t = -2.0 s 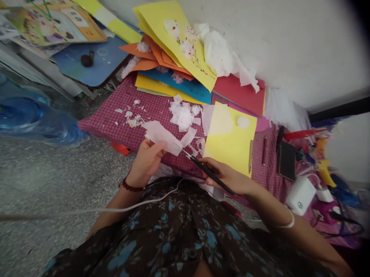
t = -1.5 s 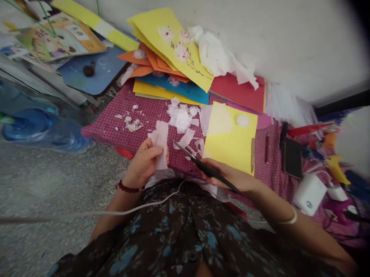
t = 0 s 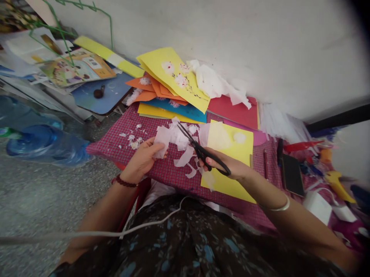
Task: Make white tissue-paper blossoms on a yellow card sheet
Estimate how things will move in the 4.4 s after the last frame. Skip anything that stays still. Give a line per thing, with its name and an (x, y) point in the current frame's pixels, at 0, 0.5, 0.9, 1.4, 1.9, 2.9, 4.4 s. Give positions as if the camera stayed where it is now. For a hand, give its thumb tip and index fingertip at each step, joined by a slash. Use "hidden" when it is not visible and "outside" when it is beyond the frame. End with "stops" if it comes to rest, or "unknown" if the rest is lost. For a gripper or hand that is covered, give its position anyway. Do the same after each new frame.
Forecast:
black-handled scissors: (201, 151) (205, 154) (203, 162) (206, 174) (215, 218) (196, 205) (214, 152)
white tissue-paper piece: (162, 141) (164, 145) (159, 151) (163, 153) (181, 177) (150, 170) (196, 134)
left hand: (167, 145)/(164, 142) (168, 151)/(163, 145) (166, 156)/(162, 156) (171, 158)/(167, 152) (187, 187)/(184, 175) (155, 179)/(155, 168) (201, 135)/(198, 135)
right hand: (204, 160)/(198, 160) (208, 166)/(208, 168) (207, 175)/(203, 169) (208, 192)/(200, 167) (212, 239)/(206, 204) (196, 228)/(190, 198) (215, 162)/(206, 152)

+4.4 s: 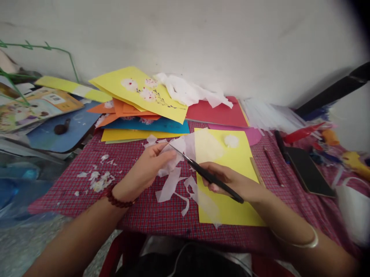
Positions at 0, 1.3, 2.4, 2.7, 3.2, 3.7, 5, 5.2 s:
black-handled scissors: (202, 172) (213, 178) (211, 161) (205, 168) (200, 172) (206, 171) stops
white tissue-paper piece: (172, 153) (172, 168) (173, 141) (163, 144) (165, 147) (163, 143) (166, 148) (169, 150)
left hand: (178, 153)/(176, 154) (167, 176)/(168, 170) (173, 155)/(186, 158) (170, 146)/(171, 154) (165, 143)/(162, 140) (168, 144)/(165, 143) (173, 151)/(170, 151) (175, 153)/(174, 153)
right hand: (206, 188)/(193, 174) (224, 194)/(208, 179) (232, 171)/(209, 171) (217, 183)/(205, 178) (203, 188)/(196, 170) (212, 186)/(200, 174) (210, 190)/(200, 177) (213, 189)/(201, 177)

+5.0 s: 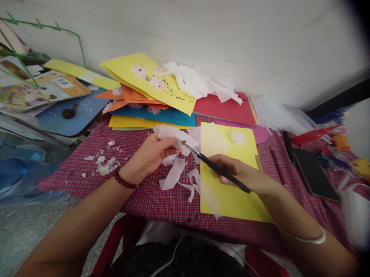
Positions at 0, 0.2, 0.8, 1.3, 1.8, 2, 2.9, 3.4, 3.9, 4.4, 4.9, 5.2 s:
black-handled scissors: (210, 163) (211, 163) (208, 163) (208, 162) (210, 160) (211, 160) (221, 146) (220, 152) (212, 167) (214, 164) (207, 164) (208, 163)
white tissue-paper piece: (173, 136) (177, 139) (181, 142) (181, 144) (174, 131) (170, 137) (152, 131) (164, 144) (169, 142) (172, 135) (177, 143) (177, 143)
left hand: (180, 140)/(177, 140) (182, 142)/(181, 143) (186, 148)/(183, 149) (185, 148)/(182, 148) (177, 135)/(173, 138) (175, 133)/(171, 137) (158, 132)/(159, 131) (176, 143)/(170, 144) (180, 137)/(176, 145) (180, 142)/(180, 136) (187, 149)/(188, 141) (185, 150)/(186, 145)
right hand: (216, 181)/(205, 168) (219, 180)/(206, 168) (214, 179)/(203, 169) (209, 177)/(204, 169) (224, 178)/(211, 171) (224, 177)/(208, 169) (233, 154)/(217, 156) (237, 167)/(214, 162) (216, 185)/(206, 170) (217, 182)/(207, 165) (208, 181)/(202, 164) (208, 176)/(203, 165)

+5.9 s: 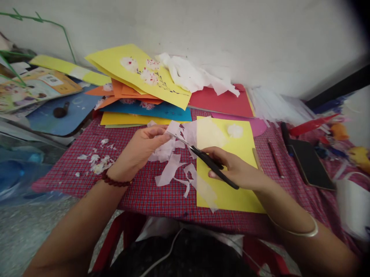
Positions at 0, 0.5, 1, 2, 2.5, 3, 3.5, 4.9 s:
black-handled scissors: (204, 158) (202, 159) (208, 151) (206, 156) (207, 158) stops
white tissue-paper piece: (172, 130) (174, 132) (173, 130) (172, 126) (157, 118) (177, 129) (177, 132) (173, 131)
left hand: (174, 136)/(172, 138) (177, 138)/(176, 138) (157, 124)/(159, 126) (170, 128)/(164, 132) (163, 119)/(157, 122) (176, 135)/(169, 140) (175, 138)/(172, 140) (172, 138)/(168, 141)
right hand: (203, 175)/(198, 157) (200, 173)/(196, 159) (217, 167)/(207, 160) (208, 173)/(197, 157) (207, 172)/(198, 158) (207, 171)/(197, 159) (205, 173)/(197, 159) (206, 177)/(197, 158)

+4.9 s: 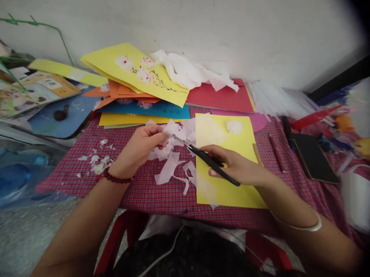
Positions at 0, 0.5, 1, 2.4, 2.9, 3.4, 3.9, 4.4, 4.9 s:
black-handled scissors: (204, 156) (203, 155) (205, 162) (218, 152) (211, 158) (195, 148) (195, 148) (194, 146) (196, 149)
white tissue-paper piece: (171, 129) (162, 131) (153, 130) hidden hidden hidden hidden hidden hidden
wide white tissue strip: (168, 168) (168, 168) (168, 168) (164, 147) (166, 133) (157, 126) (166, 125) (157, 132) (151, 122)
left hand: (170, 136)/(166, 139) (165, 133)/(164, 130) (167, 129)/(164, 131) (169, 157)/(161, 157) (170, 142)/(160, 142) (166, 128)/(158, 137) (169, 131)/(158, 143) (161, 136)/(154, 136) (152, 124)/(146, 124)
right hand: (204, 174)/(196, 156) (204, 172)/(196, 157) (218, 192)/(195, 156) (224, 172)/(205, 148) (219, 175)/(195, 150) (193, 162)/(182, 141) (194, 162)/(183, 143) (194, 159)/(185, 144) (196, 166)/(186, 147)

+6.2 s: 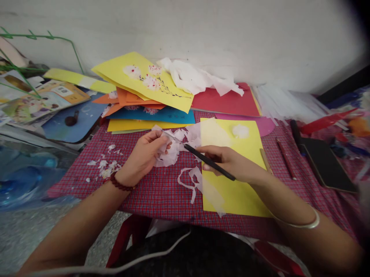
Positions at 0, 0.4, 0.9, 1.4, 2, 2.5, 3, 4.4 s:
black-handled scissors: (199, 155) (203, 154) (200, 156) (200, 153) (202, 156) (199, 157) (201, 156) (207, 156)
wide white tissue strip: (158, 133) (161, 133) (167, 132) (162, 136) (161, 129) (165, 139) (157, 134) hidden
thin curled tissue strip: (187, 185) (187, 185) (187, 185) (187, 185) (187, 185) (187, 185) (187, 185) (161, 129)
left hand: (170, 138)/(166, 139) (163, 137)/(157, 135) (168, 138)/(162, 138) (168, 142)/(164, 140) (164, 137)/(160, 137) (169, 144)/(166, 144) (160, 140)/(160, 136) (170, 136)/(164, 126)
right hand: (199, 167)/(190, 155) (202, 167)/(193, 151) (200, 171)/(190, 154) (199, 166)/(192, 155) (201, 171)/(192, 155) (200, 171)/(190, 157) (203, 173)/(193, 158) (209, 175)/(196, 152)

